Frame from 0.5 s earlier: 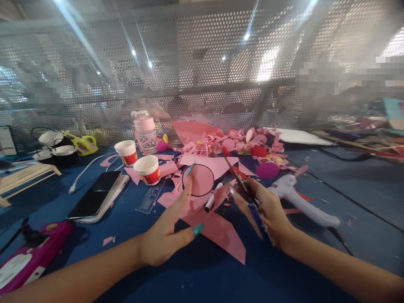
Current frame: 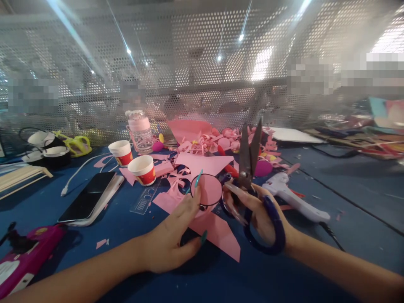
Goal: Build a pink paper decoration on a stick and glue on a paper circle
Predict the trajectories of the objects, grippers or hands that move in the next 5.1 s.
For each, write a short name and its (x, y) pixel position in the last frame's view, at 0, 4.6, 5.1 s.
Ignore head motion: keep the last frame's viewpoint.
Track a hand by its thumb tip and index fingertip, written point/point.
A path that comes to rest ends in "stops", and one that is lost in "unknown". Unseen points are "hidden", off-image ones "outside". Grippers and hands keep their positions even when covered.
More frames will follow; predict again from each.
large scissors with dark blue handles: (247, 187) (224, 198) (224, 198)
pink paper circle with black outline: (206, 190) hidden (179, 190)

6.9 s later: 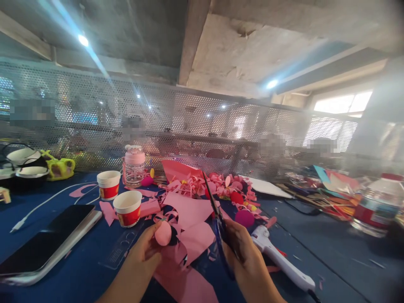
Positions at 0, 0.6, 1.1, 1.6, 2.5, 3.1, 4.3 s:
large scissors with dark blue handles: (220, 223) (223, 236) (226, 249) (220, 253) (221, 256) (220, 256) (217, 257)
pink paper circle with black outline: (163, 233) (169, 231) (177, 221) (180, 227) (181, 230) (182, 231) (178, 230)
left hand: (163, 246)/(165, 221) (168, 239)/(172, 227) (164, 276)/(169, 222) (160, 283)/(169, 228) (162, 277)/(173, 227) (167, 277)/(174, 227) (155, 294)/(165, 235)

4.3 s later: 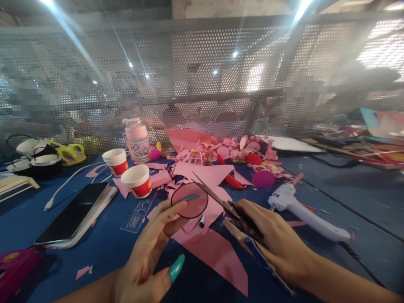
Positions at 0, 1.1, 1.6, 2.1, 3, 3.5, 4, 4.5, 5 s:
pink paper circle with black outline: (189, 200) (192, 204) (193, 204) (194, 204) (195, 204) (190, 201) (173, 199) (175, 201) (172, 204)
left hand: (172, 261)/(176, 206) (178, 267)/(179, 206) (178, 270)/(181, 206) unknown
right hand: (236, 229)/(235, 222) (238, 232)/(240, 224) (237, 230)/(237, 222) (238, 232)/(236, 219) (236, 227)/(236, 220) (235, 223)/(237, 220) (231, 220)/(242, 224) (232, 222)/(241, 223) (231, 224)/(241, 226)

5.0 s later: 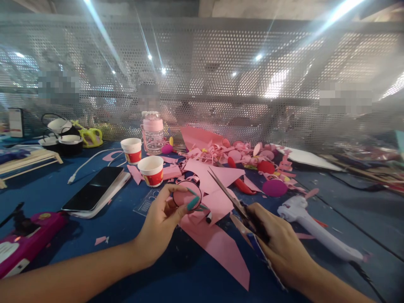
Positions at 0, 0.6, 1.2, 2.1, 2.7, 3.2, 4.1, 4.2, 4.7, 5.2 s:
pink paper circle with black outline: (187, 196) (188, 197) (188, 195) (197, 191) (198, 196) (201, 197) (200, 198) stops
left hand: (194, 202)/(187, 191) (192, 201)/(185, 181) (193, 201)/(186, 181) (189, 202)/(193, 183) (196, 202)/(193, 191) (195, 205)/(194, 193) (192, 206)/(191, 194) stops
right hand: (240, 224)/(249, 228) (241, 224)/(247, 226) (239, 224)/(246, 225) (241, 223)/(248, 227) (240, 222)/(249, 226) (242, 224)/(246, 222) (243, 225)/(248, 210) (243, 226)/(247, 211) (244, 225)/(246, 209) (243, 226)/(244, 212)

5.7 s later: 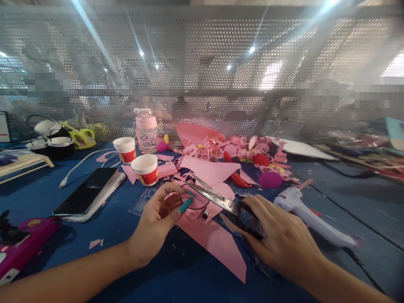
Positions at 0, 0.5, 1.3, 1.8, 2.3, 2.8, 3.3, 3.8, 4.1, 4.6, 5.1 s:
large scissors with dark blue handles: (235, 210) (235, 210) (235, 209) (235, 209) (236, 208) (241, 203) stops
pink paper circle with black outline: (195, 197) (195, 197) (195, 197) (194, 197) (193, 195) (193, 193) (193, 188) (196, 176) (196, 175) (198, 176) (194, 187)
left hand: (186, 206)/(185, 194) (186, 205)/(185, 195) (187, 204)/(186, 193) (188, 203)/(185, 193) (186, 204)/(185, 193) (190, 203)/(188, 189) (188, 201)/(185, 183) (182, 207)/(181, 175) (183, 209)/(181, 175) (181, 212)/(183, 177) (183, 205)/(184, 181)
right hand: (239, 219)/(240, 208) (238, 221)/(240, 208) (239, 222)/(240, 208) (238, 219)/(240, 208) (239, 218)/(242, 209) (239, 212)/(243, 205) stops

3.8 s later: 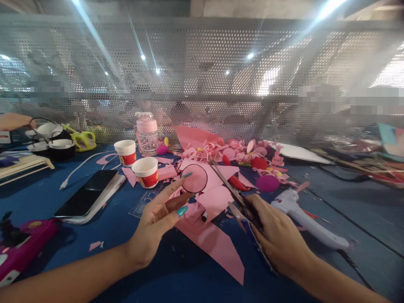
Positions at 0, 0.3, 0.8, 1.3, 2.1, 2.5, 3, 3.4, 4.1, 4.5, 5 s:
large scissors with dark blue handles: (242, 205) (242, 204) (243, 204) (240, 204) (235, 207) (235, 207) (235, 208) (235, 208) (238, 202) (235, 198) (237, 194)
pink paper circle with black outline: (194, 178) (195, 178) (196, 179) (193, 189) (186, 199) (187, 200) (186, 200) (187, 200) (197, 228) (191, 220) (184, 197)
left hand: (181, 209)/(180, 178) (182, 210)/(181, 178) (180, 213)/(182, 180) (182, 207)/(183, 184) (187, 202)/(173, 186) (186, 203)/(173, 187) (186, 202)/(174, 187) (188, 203)/(175, 188) (200, 218)/(195, 213) (195, 209)/(190, 198) (190, 202)/(186, 194)
right hand: (240, 212)/(243, 210) (241, 212)/(242, 209) (241, 212)/(244, 211) (239, 213)/(242, 211) (234, 217)/(238, 214) (234, 218)/(238, 213) (235, 218)/(239, 215) (233, 218)/(237, 214) (239, 208)/(243, 209) (234, 203)/(241, 203) (236, 202)/(244, 203)

